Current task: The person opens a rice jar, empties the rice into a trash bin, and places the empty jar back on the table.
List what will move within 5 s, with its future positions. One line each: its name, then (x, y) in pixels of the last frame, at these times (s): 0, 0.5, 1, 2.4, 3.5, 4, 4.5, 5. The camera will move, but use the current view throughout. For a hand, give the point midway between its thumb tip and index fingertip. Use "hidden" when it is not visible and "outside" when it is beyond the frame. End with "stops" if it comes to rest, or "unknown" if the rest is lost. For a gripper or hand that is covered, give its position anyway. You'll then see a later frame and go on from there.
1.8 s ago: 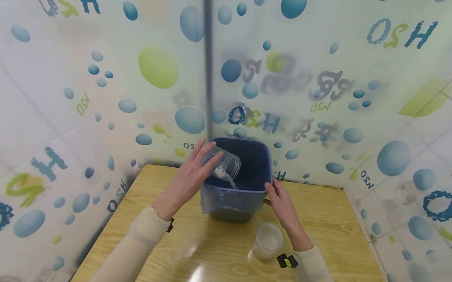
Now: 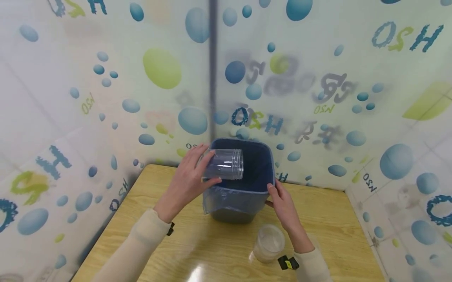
clear plastic jar: (222, 164) (214, 161) (187, 165) (175, 197) (175, 206) stops
left hand: (213, 167) (203, 165) (180, 166) (173, 198) (170, 209) (164, 207) (164, 193) (180, 192)
right hand: (265, 179) (265, 180) (265, 179) (265, 178) (265, 178) (267, 179) (270, 179) (279, 180)

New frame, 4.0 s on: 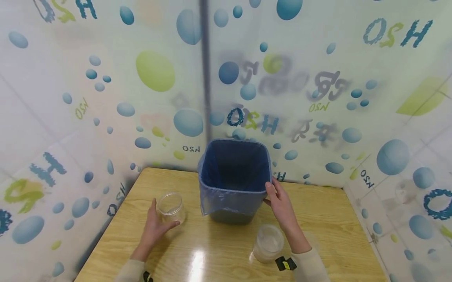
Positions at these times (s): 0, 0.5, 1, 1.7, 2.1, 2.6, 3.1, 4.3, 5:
clear plastic jar: (268, 244) (268, 244) (268, 244) (268, 244) (268, 244) (266, 245) (264, 244) (254, 223) (248, 220)
clear round jar lid: (270, 238) (270, 238) (270, 238) (270, 238) (270, 238) (270, 238) (270, 237) (271, 217) (262, 214)
left hand: (162, 211) (161, 196) (177, 194) (188, 204) (192, 207) (192, 207) (191, 203) (231, 216) (240, 223)
right hand: (264, 178) (267, 179) (276, 179) (269, 214) (260, 228) (257, 236) (259, 233) (261, 210) (251, 208)

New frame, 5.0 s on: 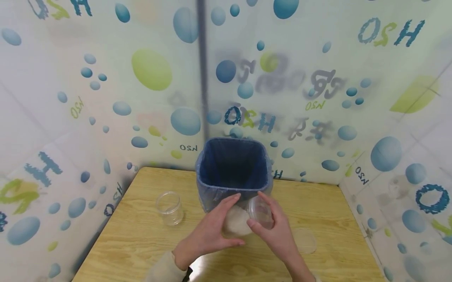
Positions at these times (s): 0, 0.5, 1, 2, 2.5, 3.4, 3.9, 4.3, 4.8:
clear round jar lid: (260, 211) (254, 214) (250, 216) (252, 213) (251, 213) (252, 215) stops
right hand: (250, 206) (242, 209) (239, 210) (242, 202) (242, 205) (242, 210) (243, 206) (243, 213) (248, 215)

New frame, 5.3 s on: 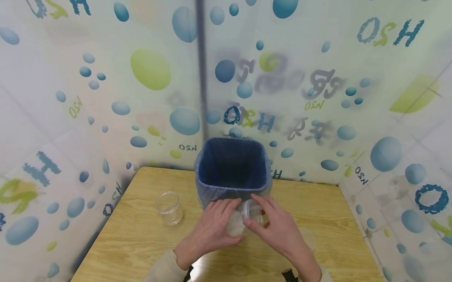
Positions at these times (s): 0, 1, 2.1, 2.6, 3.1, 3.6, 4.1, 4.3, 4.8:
right hand: (244, 207) (247, 210) (245, 212) (244, 205) (243, 210) (244, 216) (246, 209) (244, 209) (251, 211)

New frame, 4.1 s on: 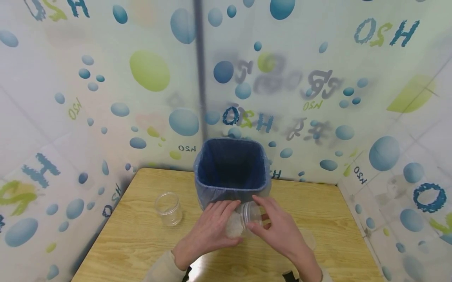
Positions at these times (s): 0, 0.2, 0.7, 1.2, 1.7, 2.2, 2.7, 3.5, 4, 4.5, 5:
clear round jar lid: (252, 217) (252, 216) (257, 214) (283, 210) (309, 217) (328, 234) (332, 249) (333, 252) stops
left hand: (237, 221) (237, 221) (235, 221) (233, 221) (231, 220) (230, 221) stops
right hand: (245, 209) (243, 210) (250, 211) (277, 205) (302, 211) (321, 229) (324, 248) (324, 246) (316, 215) (278, 189) (261, 177)

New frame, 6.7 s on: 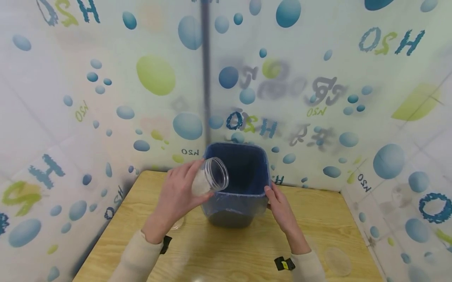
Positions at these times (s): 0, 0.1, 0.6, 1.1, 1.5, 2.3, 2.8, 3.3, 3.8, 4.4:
clear plastic jar: (208, 177) (206, 174) (205, 171) (204, 170) (207, 169) stops
left hand: (204, 178) (202, 175) (201, 171) (202, 170) (205, 168) stops

